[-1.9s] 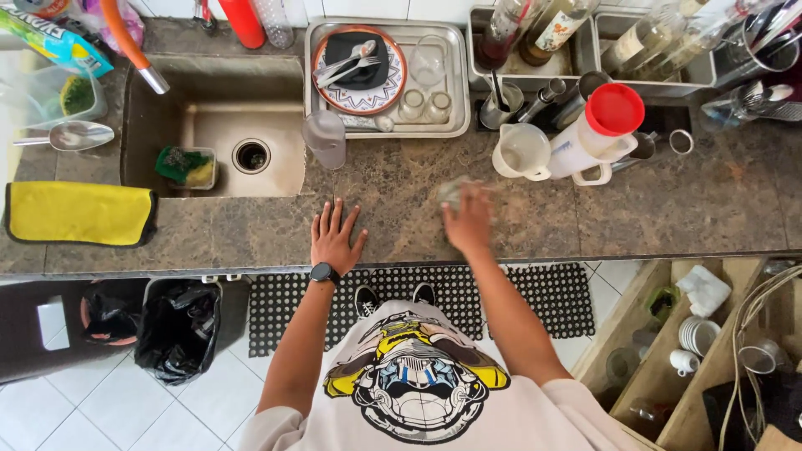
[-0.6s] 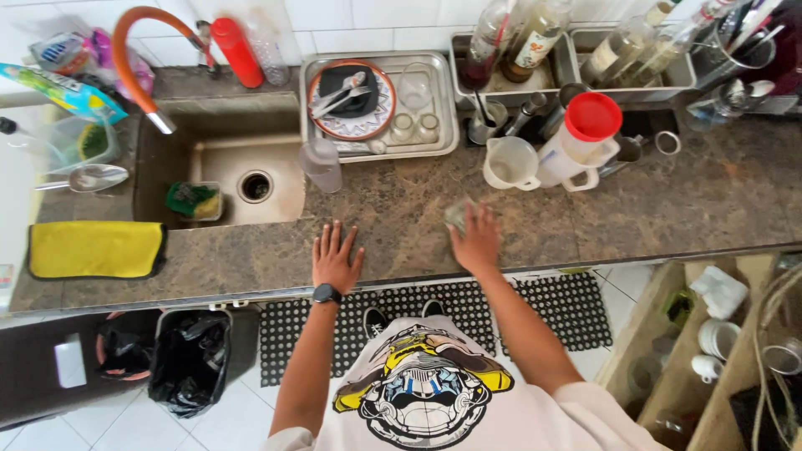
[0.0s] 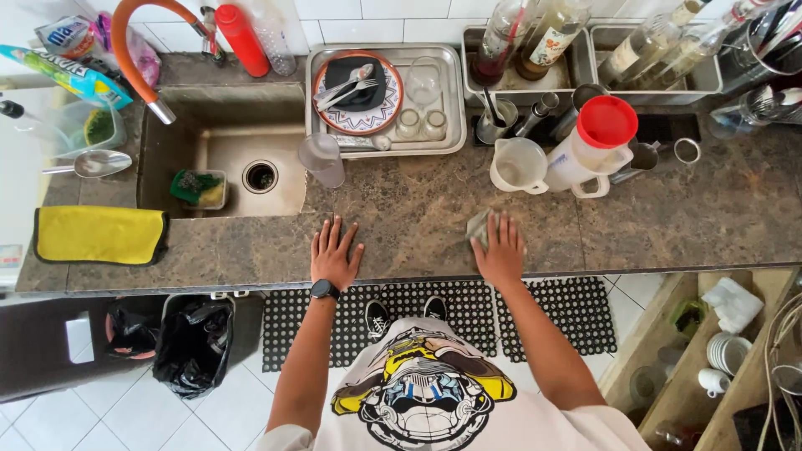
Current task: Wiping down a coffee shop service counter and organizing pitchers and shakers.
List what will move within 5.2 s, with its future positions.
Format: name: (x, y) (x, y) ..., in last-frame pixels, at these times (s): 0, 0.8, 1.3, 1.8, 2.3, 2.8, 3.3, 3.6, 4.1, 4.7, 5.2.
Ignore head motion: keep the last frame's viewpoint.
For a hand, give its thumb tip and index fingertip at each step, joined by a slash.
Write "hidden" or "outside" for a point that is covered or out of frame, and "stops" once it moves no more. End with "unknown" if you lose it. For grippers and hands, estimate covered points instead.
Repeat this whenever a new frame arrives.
green checked cleaning cloth: (487, 231) (466, 220) (508, 226) (493, 238) (454, 250) (416, 245) (463, 217) (464, 249) (409, 243) (411, 226) (503, 226)
right hand: (473, 238)/(490, 213) (448, 226)/(469, 205) (491, 230)/(515, 209) (479, 246)/(496, 222) (439, 264)/(452, 235) (407, 257)/(411, 227) (448, 222)/(470, 207) (452, 262)/(465, 232) (399, 257)/(407, 226) (394, 236)/(414, 215) (486, 231)/(514, 214)

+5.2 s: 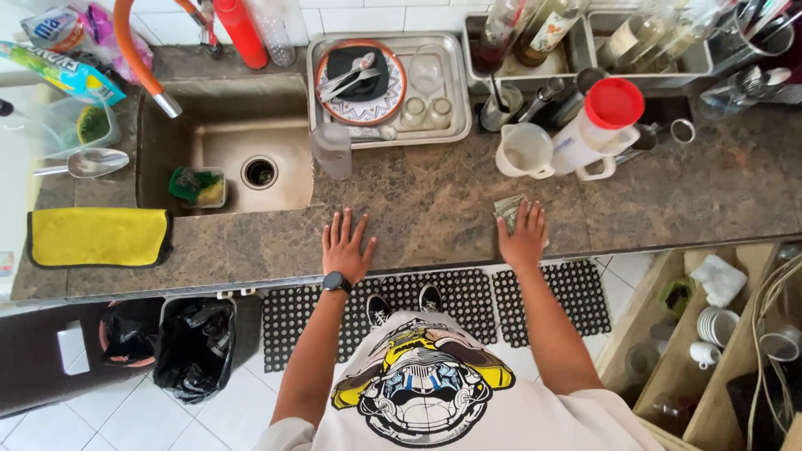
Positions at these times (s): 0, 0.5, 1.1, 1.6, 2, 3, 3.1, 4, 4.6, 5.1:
green checked cleaning cloth: (514, 213) (537, 218) (487, 225) (517, 213) (565, 219) (474, 223) (481, 232) (524, 212) (446, 248) (409, 217)
right hand: (498, 218)/(523, 201) (525, 225)/(544, 205) (475, 234)/(488, 210) (502, 218)/(523, 202) (551, 221)/(574, 204) (465, 232)/(476, 203) (476, 244)/(485, 214) (512, 218)/(530, 201) (436, 264)/(442, 232) (395, 231)/(407, 203)

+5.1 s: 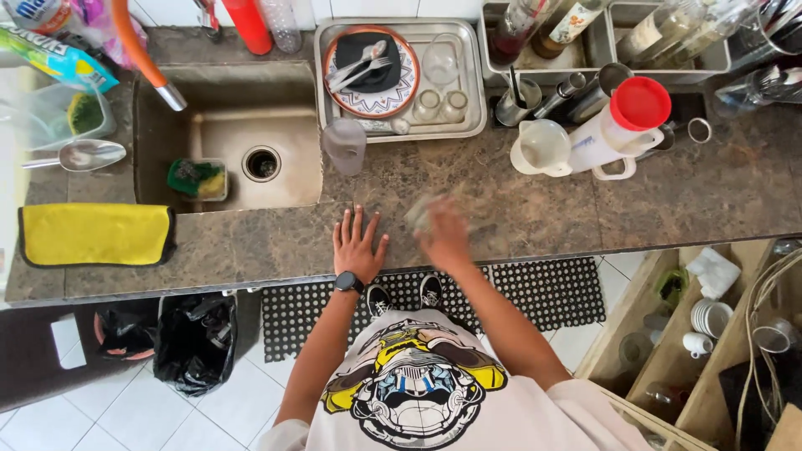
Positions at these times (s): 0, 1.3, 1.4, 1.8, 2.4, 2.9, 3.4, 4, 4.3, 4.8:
green checked cleaning cloth: (429, 215) (515, 205) (496, 201) (480, 223) (412, 223) (359, 258) (389, 219) (360, 218) (378, 237) (392, 226)
left hand: (387, 237)/(378, 214) (390, 239)/(381, 214) (391, 239)/(381, 213) (387, 240)/(370, 212) (420, 227)/(404, 204) (380, 266)/(362, 237) (424, 228)/(404, 203) (396, 232)/(378, 201) (404, 251)/(390, 226) (430, 234)/(398, 208)
right hand: (414, 230)/(426, 201) (500, 208)/(526, 188) (479, 206)/(503, 187) (472, 236)/(483, 205) (477, 211)/(485, 190) (492, 221)/(509, 200) stops

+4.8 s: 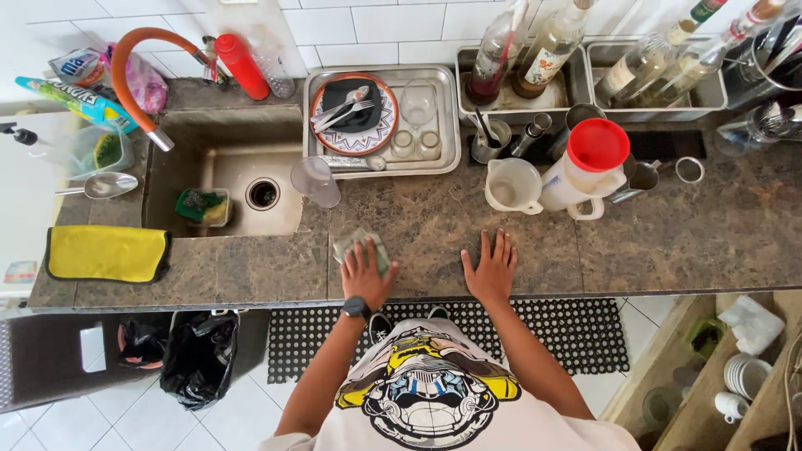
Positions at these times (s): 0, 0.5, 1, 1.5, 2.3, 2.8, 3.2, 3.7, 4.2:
green checked cleaning cloth: (361, 253) (358, 255) (360, 258) (336, 252) (364, 244) (350, 241) (343, 274) (393, 245) (350, 250)
left hand: (397, 262)/(369, 236) (382, 254)/(368, 231) (386, 258)/(370, 232) (364, 251)/(345, 230) (391, 249)/(377, 225) (377, 244)/(362, 221) (371, 281)/(358, 253) (419, 261)/(412, 231) (377, 248)/(359, 226)

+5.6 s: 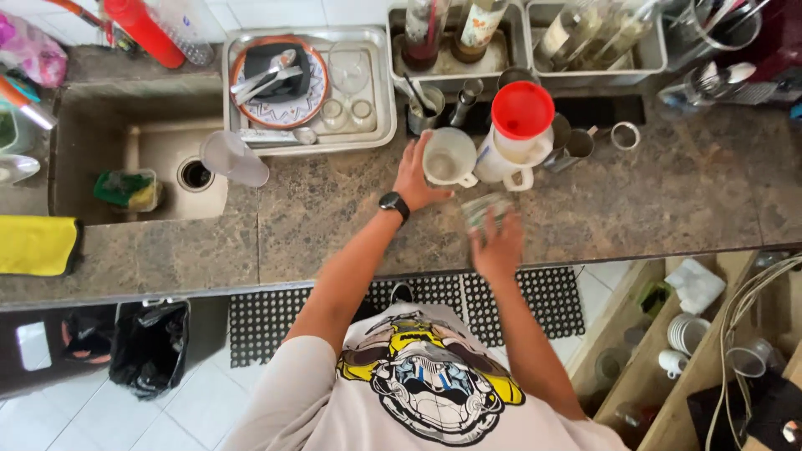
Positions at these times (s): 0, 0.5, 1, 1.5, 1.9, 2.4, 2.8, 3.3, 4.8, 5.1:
green checked cleaning cloth: (489, 215) (482, 228) (388, 223) (390, 182) (459, 222) (409, 234) (449, 216) (529, 208) (463, 204) (510, 182)
small white plastic measuring jug: (449, 158) (402, 168) (305, 163) (303, 157) stops
tall white pitcher with red funnel: (514, 137) (514, 137) (514, 137) (514, 137) (514, 137) (514, 137) (514, 137) (504, 120) (370, 135) (370, 135)
left hand: (456, 192)/(427, 128) (415, 195)/(392, 153) (326, 197)/(273, 169) (317, 227)/(289, 200) (313, 222)/(287, 197) (316, 228)/(300, 211) (425, 205)/(413, 174) (500, 169)/(485, 104) (380, 205)/(360, 189) (399, 231)/(381, 202)
right hand: (472, 228)/(488, 204) (468, 243)/(485, 218) (384, 243)/(383, 212) (381, 199)/(390, 173) (442, 233)/(465, 213) (399, 254)/(407, 224) (438, 227)/(449, 206) (514, 217)/(534, 198) (458, 222)/(457, 195) (499, 196)/(510, 170)

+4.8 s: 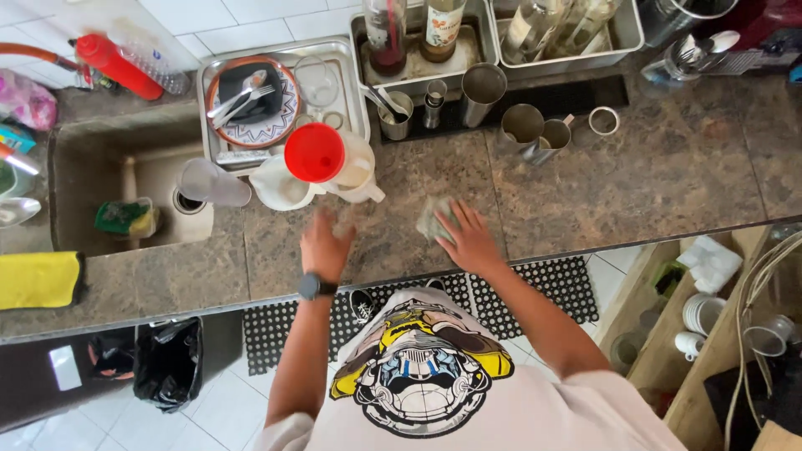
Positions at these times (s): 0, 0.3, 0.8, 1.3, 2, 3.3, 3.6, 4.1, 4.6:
green checked cleaning cloth: (440, 219) (484, 193) (521, 213) (515, 225) (526, 224) (489, 209) (514, 204) (504, 202) (486, 226)
left hand: (354, 230)/(332, 217) (381, 251)/(360, 225) (378, 245)/(363, 224) (373, 242)/(361, 223) (373, 242)/(358, 222) (394, 197)/(383, 197) (391, 195)/(385, 194) (336, 214)/(338, 213) (465, 216)/(448, 200)
right hand: (437, 238)/(434, 210) (474, 208)/(483, 181) (512, 228)/(521, 202) (504, 240)/(511, 215) (512, 235)/(528, 213) (482, 226)/(483, 198) (499, 216)/(512, 193) (494, 215)/(504, 191) (480, 241)/(483, 215)

